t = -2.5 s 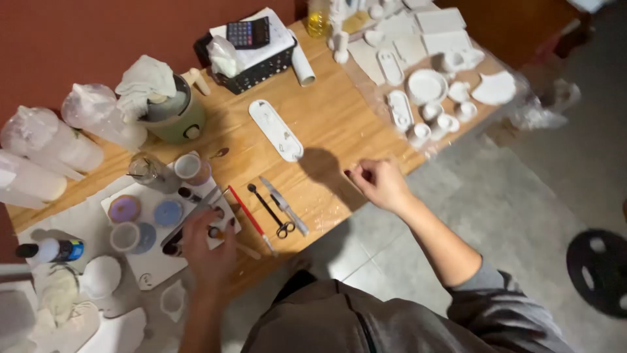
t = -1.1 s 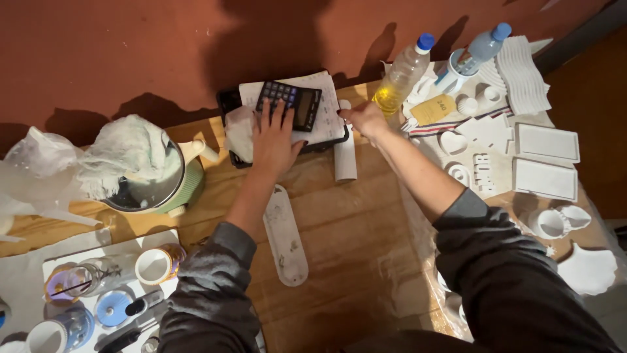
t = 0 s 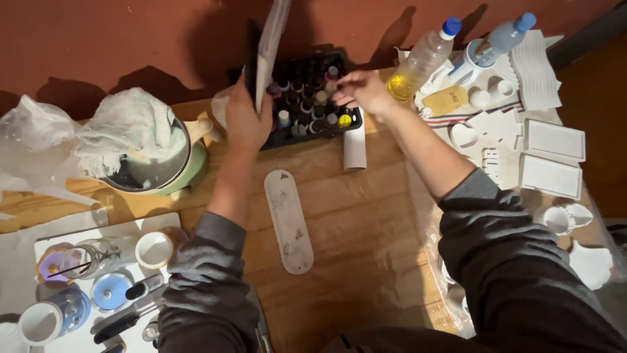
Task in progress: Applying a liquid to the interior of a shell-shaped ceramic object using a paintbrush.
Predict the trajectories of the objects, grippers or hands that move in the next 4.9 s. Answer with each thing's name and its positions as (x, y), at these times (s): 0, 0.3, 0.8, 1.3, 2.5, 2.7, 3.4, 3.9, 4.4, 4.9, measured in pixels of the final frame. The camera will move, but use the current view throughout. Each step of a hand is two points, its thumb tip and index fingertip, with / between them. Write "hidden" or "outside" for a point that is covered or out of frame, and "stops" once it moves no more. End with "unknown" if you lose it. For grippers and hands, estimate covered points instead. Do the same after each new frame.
stack of handwritten papers: (271, 49) (235, 54) (220, 58) (217, 57) (206, 73) (201, 81) (200, 84) (205, 83) (204, 89) (210, 92)
small bottle with white label: hidden hidden hidden hidden (371, 95) (356, 97) (342, 100) (314, 94) hidden hidden
left hand: (266, 95)/(245, 67) (247, 97)/(238, 94) (238, 98)/(234, 99) (235, 100)/(227, 90) (232, 113)/(224, 105) (227, 116)/(214, 108) (225, 116)/(221, 113) (226, 118)/(216, 112) (226, 118)/(216, 111) (229, 123)/(211, 111)
right hand: (345, 88)/(337, 85) (311, 118)/(293, 113) (304, 111)/(294, 101) (248, 96)/(247, 84) (397, 89)/(393, 86) (381, 89)/(379, 87) (365, 92)/(363, 91) (335, 87)/(336, 79) (253, 98)/(245, 74) (283, 125)/(289, 135)

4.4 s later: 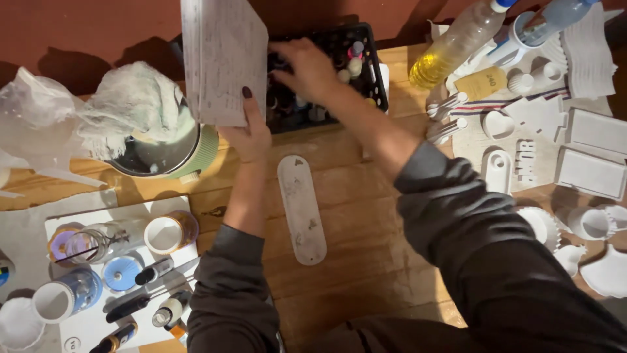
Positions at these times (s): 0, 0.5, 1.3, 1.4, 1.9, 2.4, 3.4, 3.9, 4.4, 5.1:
black calculator: hidden hidden hidden (250, 66) (334, 88) (355, 87) stops
stack of handwritten papers: (225, 59) (232, 63) (251, 59) (271, 56) (344, 103) (381, 116) stops
white paint bottle with black and blue label: hidden hidden (333, 90) (353, 92) (442, 116) (472, 198) outside outside hidden outside
black bottle cap: hidden hidden (357, 75) (381, 75) (489, 94) (522, 174) outside outside outside outside
left hand: (248, 93)/(236, 84) (251, 98)/(232, 84) (260, 99)/(233, 79) (272, 100)/(247, 67) (317, 130)/(334, 92) (400, 147)/(411, 144) outside outside outside outside
right hand: (277, 72)/(270, 45) (306, 105)/(311, 116) (365, 82)/(354, 67) (390, 85)/(379, 67) (495, 109)/(489, 84) (538, 161)/(529, 167) unknown

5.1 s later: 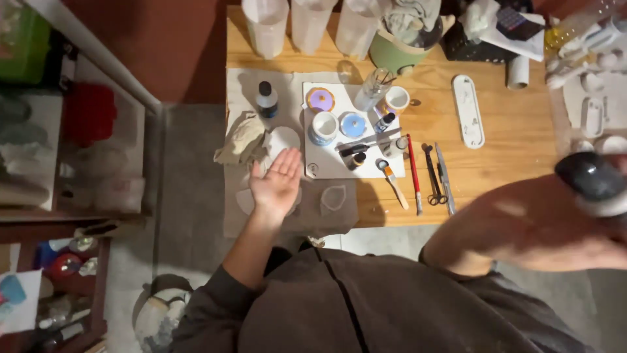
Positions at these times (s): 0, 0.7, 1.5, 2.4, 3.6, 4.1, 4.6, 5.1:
white paint bottle with black and blue label: (605, 194) (322, 183) (290, 227) (303, 200) (296, 194) (313, 203) (303, 199) (263, 191)
black bottle cap: (586, 174) (298, 181) hidden hidden hidden hidden hidden (277, 183)
left hand: (262, 160)/(295, 149) (284, 170)/(299, 168) (294, 212)/(284, 209) (310, 182)/(297, 188) (292, 197)/(294, 184) (302, 194)/(302, 191) (300, 206)/(303, 190) (275, 212)/(283, 203)
right hand: (379, 180)/(397, 153) (328, 183)/(342, 175) (307, 214)/(293, 228) (318, 189)/(310, 205) (311, 174)/(317, 193) (319, 182)/(322, 202) (313, 185)/(321, 195) (269, 190)/(278, 178)

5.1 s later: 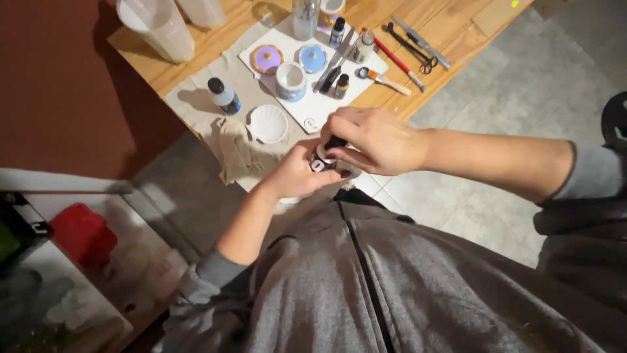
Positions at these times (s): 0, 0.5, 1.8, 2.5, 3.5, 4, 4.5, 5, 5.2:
white paint bottle with black and blue label: (320, 161) (311, 158) (299, 112) (336, 82) stops
black bottle cap: (335, 143) (328, 138) (387, 107) (370, 138) (342, 149) (345, 129) stops
left hand: (343, 173)/(343, 160) (329, 162)/(322, 149) (307, 127)/(308, 108) (334, 115)/(324, 100) (347, 145)/(343, 138) (336, 145)/(334, 132) (300, 141)/(297, 134) (287, 146)/(288, 136) (273, 143)/(268, 132)
right hand: (332, 155)/(333, 138) (324, 164)/(316, 136) (400, 115)/(395, 94) (370, 143)/(373, 123) (358, 154)/(376, 119) outside outside outside outside

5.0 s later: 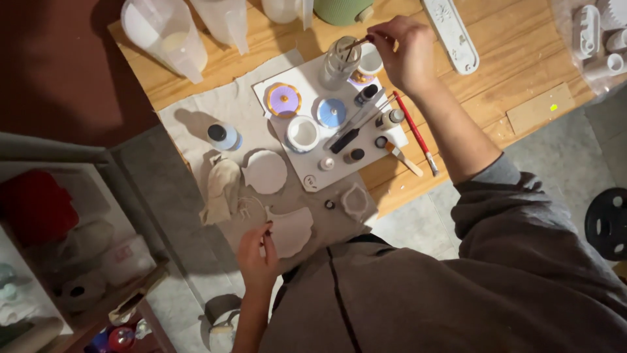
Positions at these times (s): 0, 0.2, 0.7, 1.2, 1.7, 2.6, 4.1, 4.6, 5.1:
thin orange-brown paintbrush: (359, 42) (366, 48) (440, 48) (256, 231) (253, 212) outside hidden outside outside
cream cloth rag: (222, 189) (222, 189) (214, 197) (240, 256) (252, 271) (241, 315) (252, 352) (245, 352) (265, 342)
left hand: (266, 235)/(268, 225) (250, 229)/(246, 219) (208, 206)/(202, 200) (202, 252)/(218, 238) (239, 265)/(242, 249) (212, 335)/(230, 282) outside/(245, 317) outside/(226, 315) outside/(255, 310)
right hand: (374, 41)/(370, 34) (383, 37)/(383, 31) (502, 46)/(494, 55) (265, 187)/(273, 195) (246, 227)/(244, 230) outside outside (354, 337)/(346, 317) (254, 344)/(256, 338)

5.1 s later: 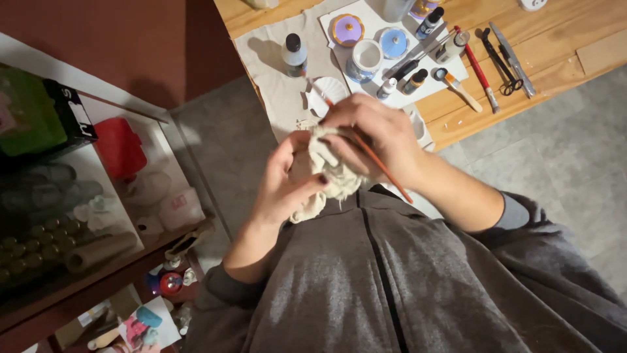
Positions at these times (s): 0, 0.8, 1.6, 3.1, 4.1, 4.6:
thin orange-brown paintbrush: (361, 143) (403, 182) (390, 106) outside outside outside
cream cloth rag: (326, 172) (316, 156) (318, 160) (271, 166) stops
left hand: (325, 178)/(321, 140) (308, 159)/(316, 144) (307, 170)/(316, 151) (263, 168)/(266, 161) (261, 172)/(265, 163) (262, 173)/(266, 164)
right hand: (326, 136)/(330, 125) (354, 153)/(344, 159) (390, 103)/(372, 116) outside outside outside

